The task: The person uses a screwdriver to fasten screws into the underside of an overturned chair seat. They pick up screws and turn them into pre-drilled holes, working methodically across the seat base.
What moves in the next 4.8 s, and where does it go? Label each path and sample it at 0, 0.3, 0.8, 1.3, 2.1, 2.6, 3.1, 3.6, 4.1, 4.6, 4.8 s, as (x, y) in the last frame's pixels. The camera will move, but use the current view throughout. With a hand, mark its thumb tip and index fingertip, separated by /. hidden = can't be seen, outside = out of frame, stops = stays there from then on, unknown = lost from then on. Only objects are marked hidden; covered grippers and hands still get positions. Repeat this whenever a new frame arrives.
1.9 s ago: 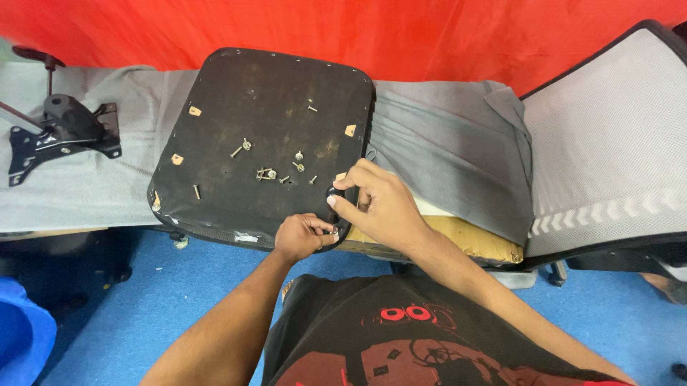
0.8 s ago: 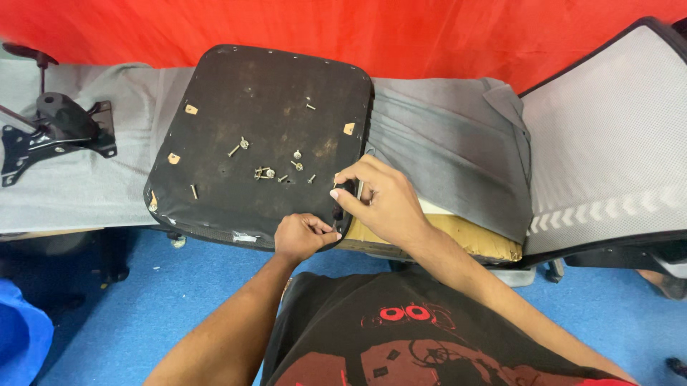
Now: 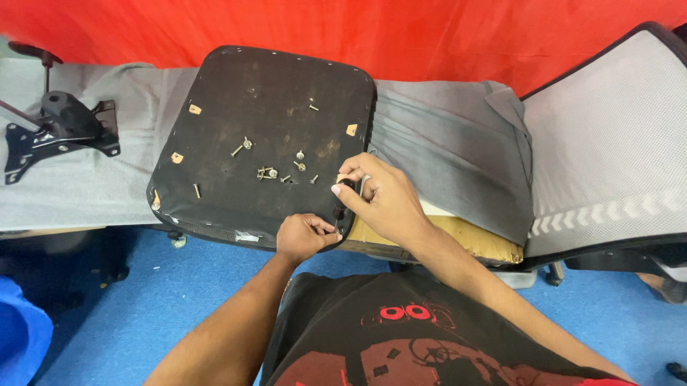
right hand: (340, 192)/(347, 178) (342, 190)/(346, 182) (336, 192)/(338, 180) (340, 192)/(339, 171) (341, 194)/(345, 174) (344, 191)/(348, 182) (346, 199)/(350, 187) (349, 196)/(346, 178) (342, 196)/(346, 185) stops

